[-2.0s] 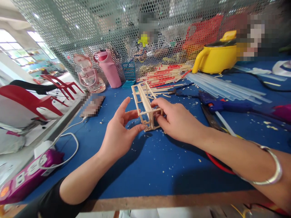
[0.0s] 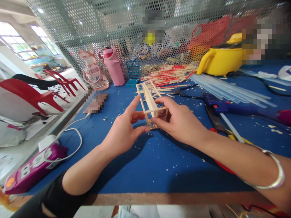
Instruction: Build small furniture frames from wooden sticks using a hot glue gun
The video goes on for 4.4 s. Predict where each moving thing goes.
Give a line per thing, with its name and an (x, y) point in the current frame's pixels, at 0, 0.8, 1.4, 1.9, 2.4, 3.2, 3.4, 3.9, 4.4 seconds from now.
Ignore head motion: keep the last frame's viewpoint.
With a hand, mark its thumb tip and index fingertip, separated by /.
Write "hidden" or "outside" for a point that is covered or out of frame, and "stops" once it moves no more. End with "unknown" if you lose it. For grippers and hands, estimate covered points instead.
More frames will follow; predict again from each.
wooden stick furniture frame: (151, 105) (151, 104) (151, 105) (150, 105) (152, 103) (147, 98) (146, 99) (142, 101) (143, 103)
left hand: (151, 128)/(140, 95) (151, 123)/(139, 95) (151, 125)/(142, 98) (153, 123)/(139, 95) (152, 127)/(140, 98) (135, 101)/(135, 96) (133, 101)/(135, 97) (136, 112)/(131, 105) (137, 117)/(134, 110)
right hand: (154, 119)/(153, 104) (154, 118)/(153, 104) (161, 114)/(153, 103) (163, 113)/(153, 106) (160, 105)/(157, 107) (155, 105)/(155, 104) (154, 109)/(155, 107) (186, 108)/(180, 111) (170, 130)/(172, 133)

